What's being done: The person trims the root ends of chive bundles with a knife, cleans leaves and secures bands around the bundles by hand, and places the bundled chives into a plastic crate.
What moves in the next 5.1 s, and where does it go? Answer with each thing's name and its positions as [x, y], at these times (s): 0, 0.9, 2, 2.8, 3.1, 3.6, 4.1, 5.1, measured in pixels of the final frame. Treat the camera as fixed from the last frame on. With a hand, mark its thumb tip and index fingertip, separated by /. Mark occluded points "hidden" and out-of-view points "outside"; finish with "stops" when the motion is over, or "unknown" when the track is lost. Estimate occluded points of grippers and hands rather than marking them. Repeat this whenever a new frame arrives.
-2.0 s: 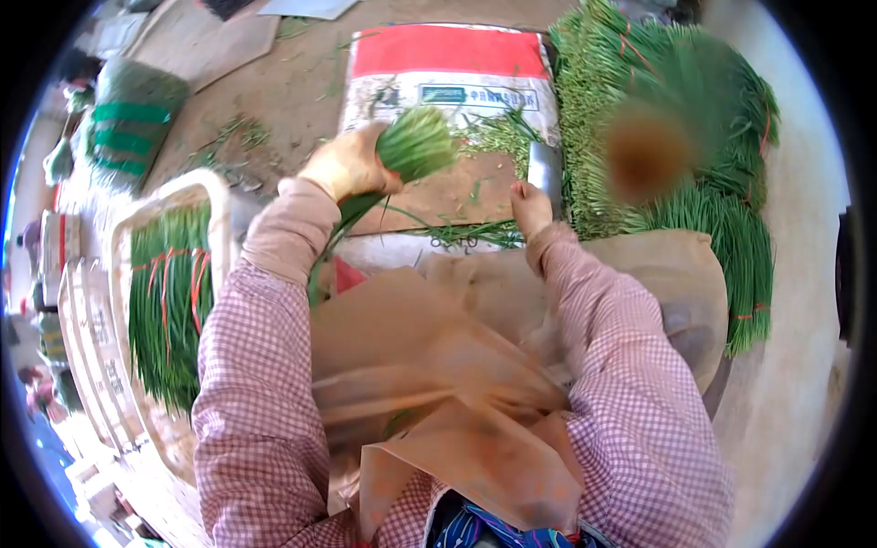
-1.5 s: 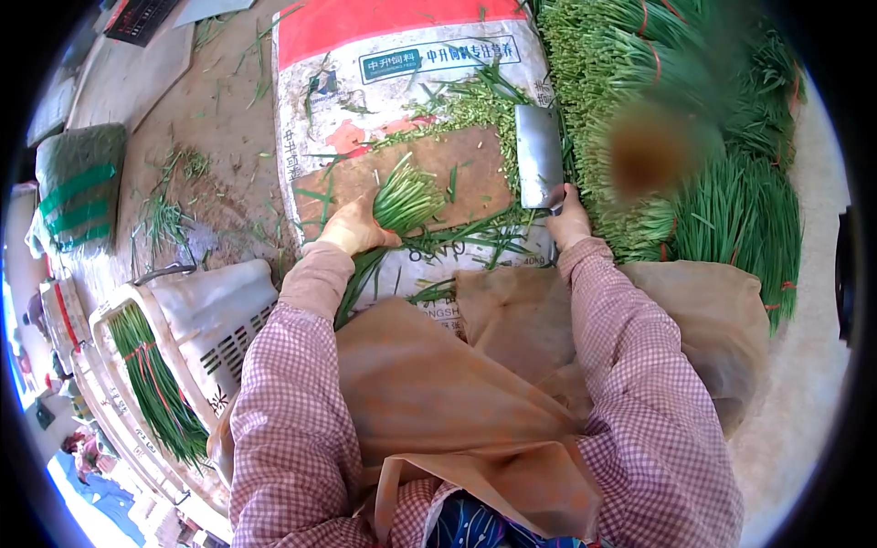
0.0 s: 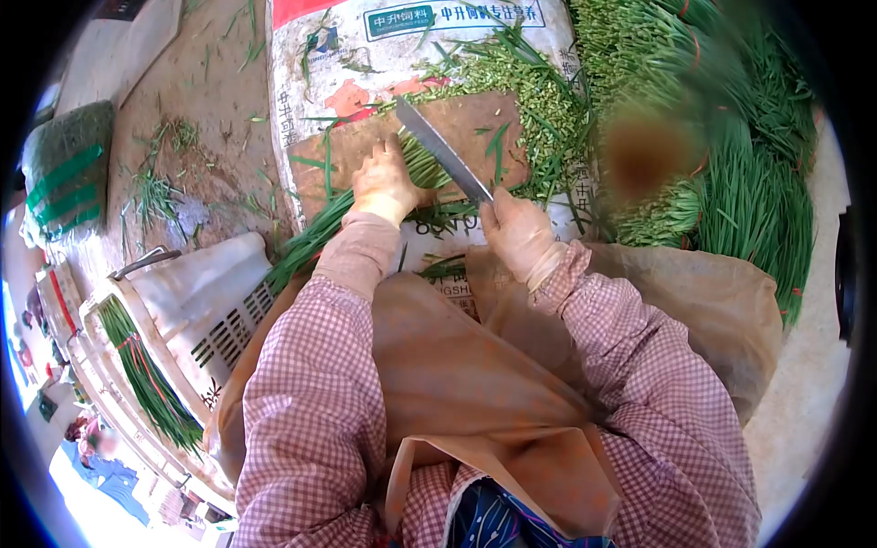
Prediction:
chive bundle tied with red band: [343, 210] [345, 207] outside outside outside [331, 540] [304, 539] outside
steel cleaver knife: [445, 155] [421, 136] [546, 181] [546, 181] [546, 181] [546, 181] [546, 181] hidden
left hand: [431, 198]/[389, 136] [425, 190]/[398, 151] outside outside outside/[266, 533] outside/[240, 517] outside/[228, 515] outside
right hand: [482, 206]/[496, 208] [458, 183]/[461, 189] [454, 541]/[477, 476] unknown

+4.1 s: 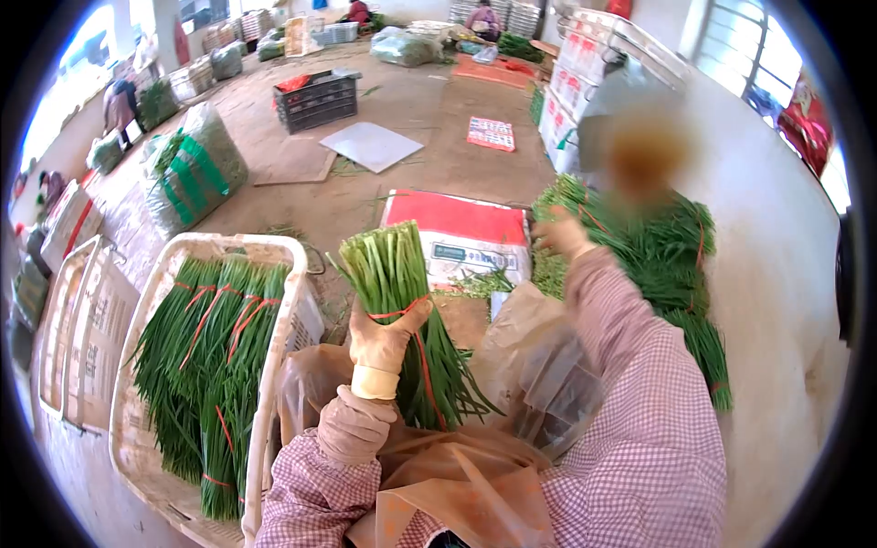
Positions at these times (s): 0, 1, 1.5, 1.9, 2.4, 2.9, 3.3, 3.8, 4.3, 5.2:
chive bundle tied with red band: [406, 322] [331, 365] [229, 310] [118, 339] [170, 438] [199, 441] [218, 414] [225, 402] [218, 405] [216, 412]
left hand: [425, 305]/[397, 280] [336, 344]/[295, 310] [230, 382]/[194, 332] [202, 434]/[199, 443] [242, 435]/[212, 426] [161, 434]/[165, 442] [181, 450]/[197, 472] stops
right hand: [529, 225]/[537, 212] [362, 374]/[329, 337] [283, 339]/[259, 277] [154, 311]/[106, 303] [177, 418]/[150, 437] [205, 434]/[184, 446] [206, 440]/[186, 455] [175, 340]/[176, 340] [203, 384]/[202, 379] [177, 387]/[179, 391]

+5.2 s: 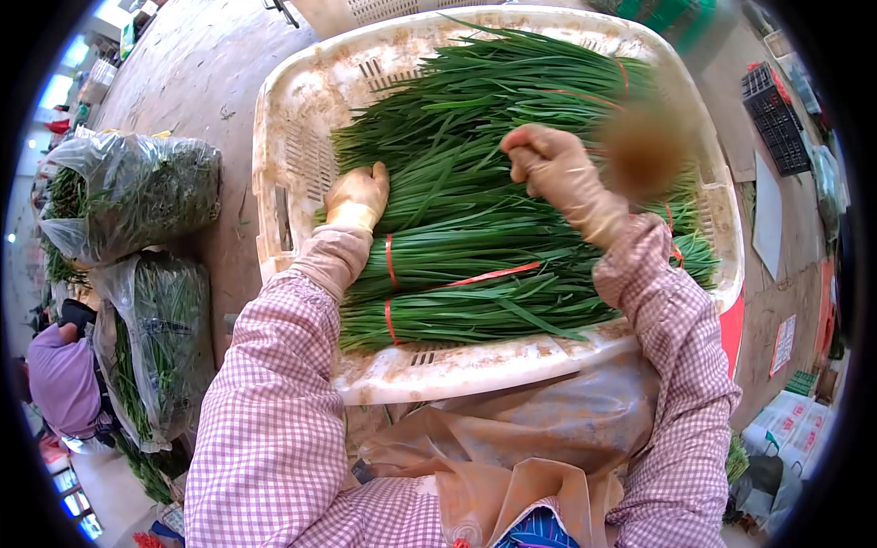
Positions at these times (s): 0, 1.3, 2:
chive bundle tied with red band: [480, 189] [467, 183] [533, 194]
right hand: [510, 150]/[504, 153] [469, 203]/[472, 197] [747, 335]/[757, 321]

